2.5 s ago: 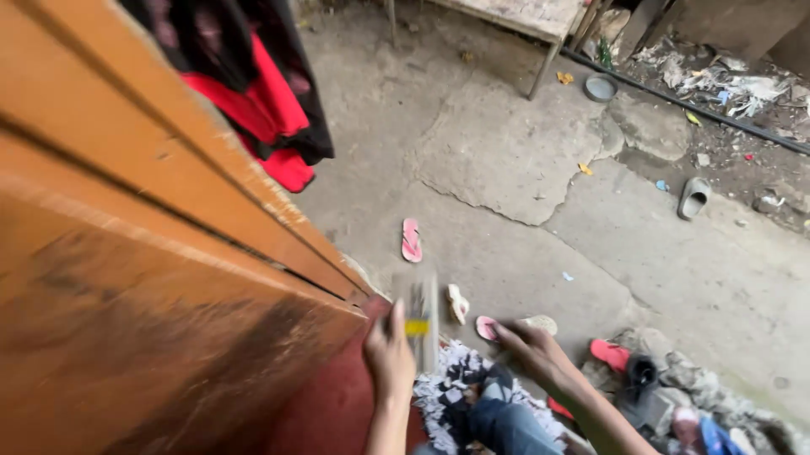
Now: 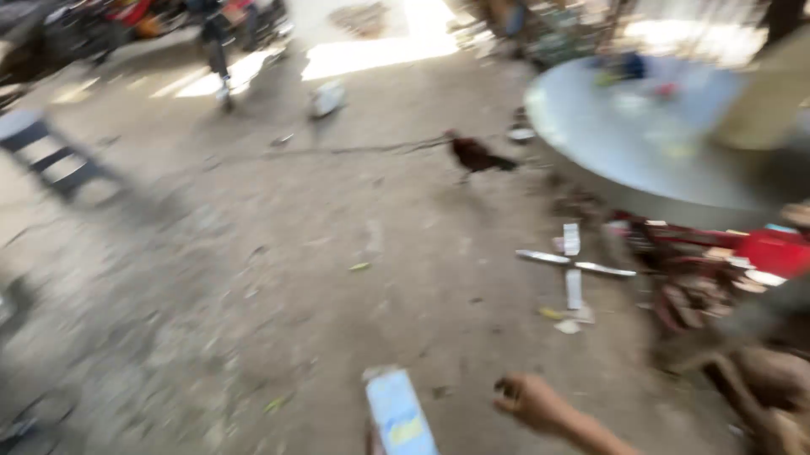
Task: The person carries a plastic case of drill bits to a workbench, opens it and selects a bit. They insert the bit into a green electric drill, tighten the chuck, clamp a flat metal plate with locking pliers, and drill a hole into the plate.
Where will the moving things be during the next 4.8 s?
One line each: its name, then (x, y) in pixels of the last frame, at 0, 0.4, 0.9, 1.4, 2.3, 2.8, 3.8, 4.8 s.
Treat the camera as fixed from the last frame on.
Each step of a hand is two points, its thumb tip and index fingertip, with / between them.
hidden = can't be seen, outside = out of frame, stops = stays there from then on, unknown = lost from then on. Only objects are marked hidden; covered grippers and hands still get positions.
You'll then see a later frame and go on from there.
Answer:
translucent plastic drill bit case: (399, 412) (366, 317) (257, 252) (34, 243) outside outside outside outside
left hand: (397, 419)/(393, 389) (331, 319)/(360, 302) (250, 276)/(261, 266) (6, 241)/(28, 245) outside outside outside outside
right hand: (497, 396)/(498, 386) (367, 278)/(366, 282) (226, 230)/(227, 232) (23, 242)/(15, 240) outside outside outside outside

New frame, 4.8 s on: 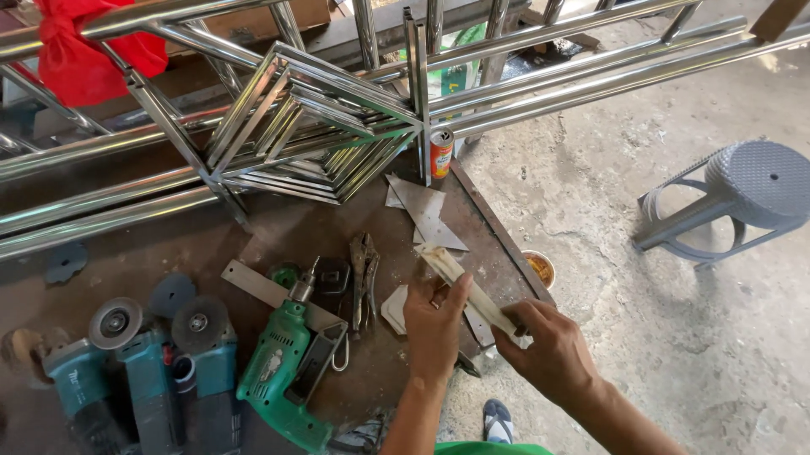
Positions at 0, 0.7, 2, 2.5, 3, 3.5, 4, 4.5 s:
translucent plastic drill bit case: (473, 296) (473, 294) (456, 303) (458, 306) (440, 306) (452, 312) (451, 316) (448, 319)
left hand: (457, 279)/(448, 263) (451, 284)/(435, 247) (399, 278)/(445, 265) (402, 277)/(445, 267) (421, 270)/(415, 271) (434, 278)/(449, 277) (437, 281)/(435, 257) (437, 286)/(432, 246)
right hand: (496, 335)/(504, 324) (513, 336)/(486, 305) (505, 336)/(492, 295) (506, 341)/(499, 307) (483, 364)/(476, 337) (490, 340)/(481, 319) (477, 362)/(465, 338) (470, 371)/(462, 339)

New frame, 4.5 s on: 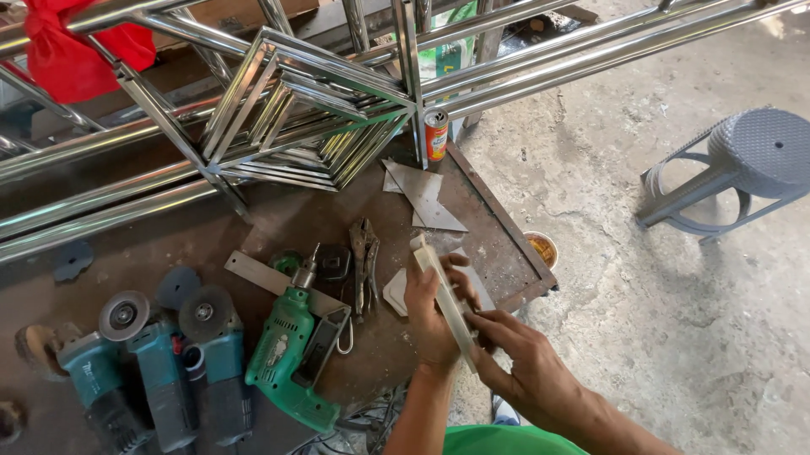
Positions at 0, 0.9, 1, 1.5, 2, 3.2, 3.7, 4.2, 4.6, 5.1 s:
translucent plastic drill bit case: (447, 303) (498, 380) (503, 388) (521, 412) (524, 416) (496, 393) (501, 403) (494, 392) (492, 398) (493, 399)
left hand: (435, 271)/(428, 231) (462, 333)/(511, 331) (464, 344)/(521, 347) (485, 364)/(541, 376) (493, 373)/(535, 370) (445, 348)/(520, 346) (458, 351)/(504, 372) (450, 348)/(492, 368) (455, 354)/(491, 374) (494, 387)/(473, 368)
right hand: (470, 354)/(462, 322) (498, 348)/(497, 319) (507, 354)/(504, 331) (522, 359)/(515, 354) (519, 369)/(507, 350) (523, 374)/(506, 343) (527, 386)/(501, 360) (530, 409)/(497, 359) (513, 417)/(483, 372) (502, 419)/(484, 358)

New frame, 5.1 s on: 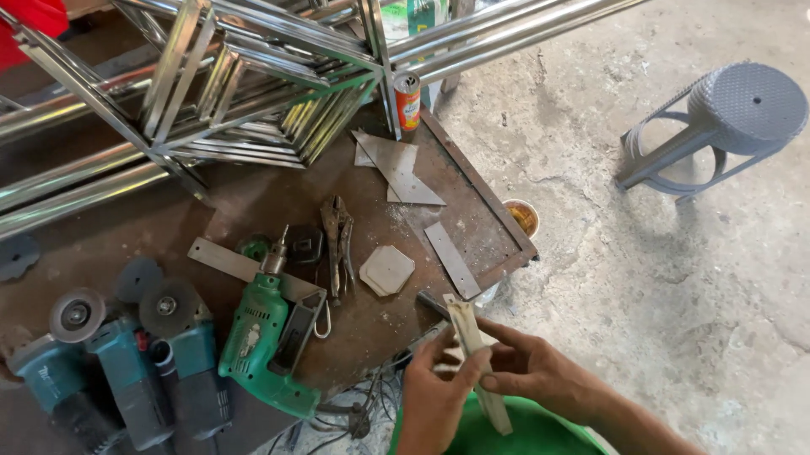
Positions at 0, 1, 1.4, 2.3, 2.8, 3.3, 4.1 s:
translucent plastic drill bit case: (478, 363) (466, 317) (458, 299) (572, 323) (596, 324) (590, 346) (590, 352)
large twist drill bit: hidden (458, 318) (453, 299) (573, 327) (583, 334) (595, 343) (601, 368)
left hand: (479, 352)/(458, 334) (406, 328)/(419, 314) (404, 311)/(428, 305) (570, 332)/(567, 306) (588, 344)/(590, 314) (584, 352)/(578, 326) (573, 327)/(575, 337)
right hand: (487, 383)/(469, 323) (517, 309)/(477, 290) (509, 293)/(496, 279) (569, 355)/(586, 339) (581, 361)/(600, 355) (595, 351)/(606, 311) (606, 359)/(622, 339)

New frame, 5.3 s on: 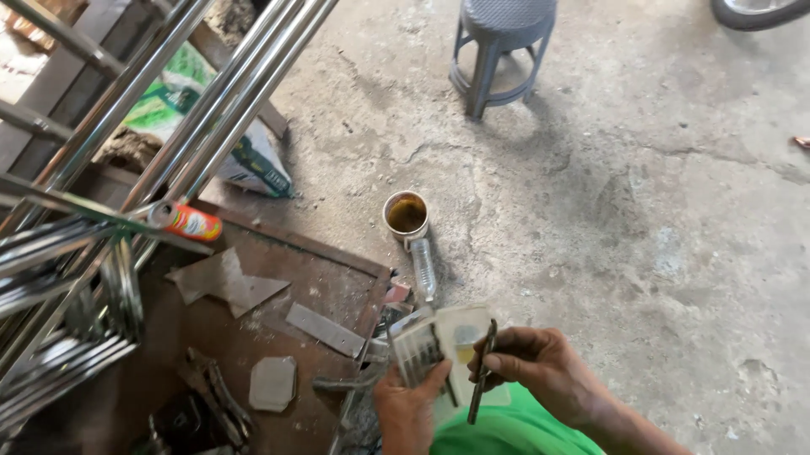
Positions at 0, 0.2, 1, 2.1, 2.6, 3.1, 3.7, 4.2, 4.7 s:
translucent plastic drill bit case: (443, 356) (434, 361) (426, 368) (349, 390) outside outside outside stops
large twist drill bit: (482, 372) (506, 335) (521, 321) (515, 308) (412, 334) (352, 381) (278, 437) stops
left hand: (445, 370)/(433, 360) (428, 377)/(411, 366) (422, 380)/(413, 366) (329, 410)/(329, 402) outside outside outside outside outside
right hand: (491, 364)/(477, 355) (513, 324)/(503, 315) (523, 311)/(523, 306) (514, 277)/(507, 289) (420, 322)/(420, 326) (313, 407)/(320, 394) (298, 435)/(311, 421) outside (443, 419)/(412, 398)

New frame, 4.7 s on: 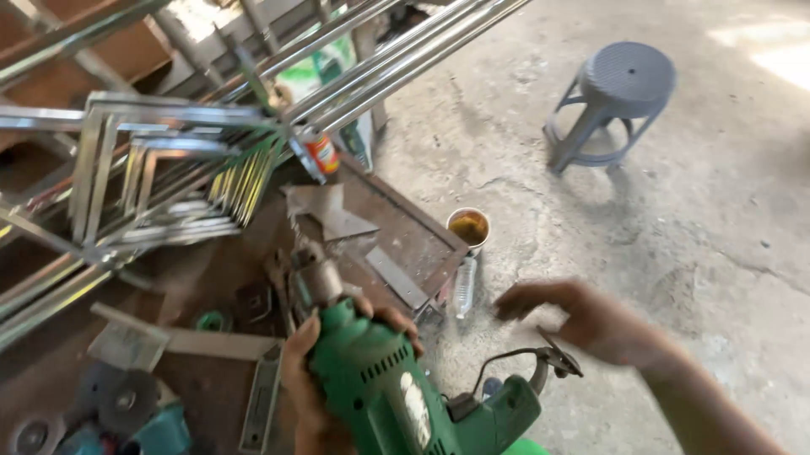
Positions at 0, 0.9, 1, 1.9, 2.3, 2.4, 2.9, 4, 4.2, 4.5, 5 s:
green electric drill: (383, 383) (454, 380) (459, 383) (487, 369) (485, 363) (483, 363) (477, 358) (448, 372) (446, 376) (453, 379) (435, 383)
black chuck key: (559, 358) (561, 357) (563, 365) (580, 297) (523, 280) (518, 278) (496, 283) (461, 283) (457, 286) hidden hidden
left hand: (311, 319)/(364, 308) (425, 378)/(477, 379) (425, 387)/(483, 380) (467, 340)/(501, 323) (468, 338)/(499, 321) (467, 337)/(497, 320) (469, 333)/(490, 319) (428, 308)/(464, 316) (411, 308)/(459, 314) (438, 317)/(469, 304) (406, 328)/(431, 335)
right hand: (536, 340)/(505, 323) (570, 341)/(564, 346) (571, 344)/(564, 355) (544, 295)/(558, 302) (495, 264)/(514, 273) (488, 260)/(508, 273) (497, 230)/(496, 277) (459, 303)/(470, 315) (462, 300)/(433, 273) (497, 304)/(455, 291) (498, 391)/(480, 395)

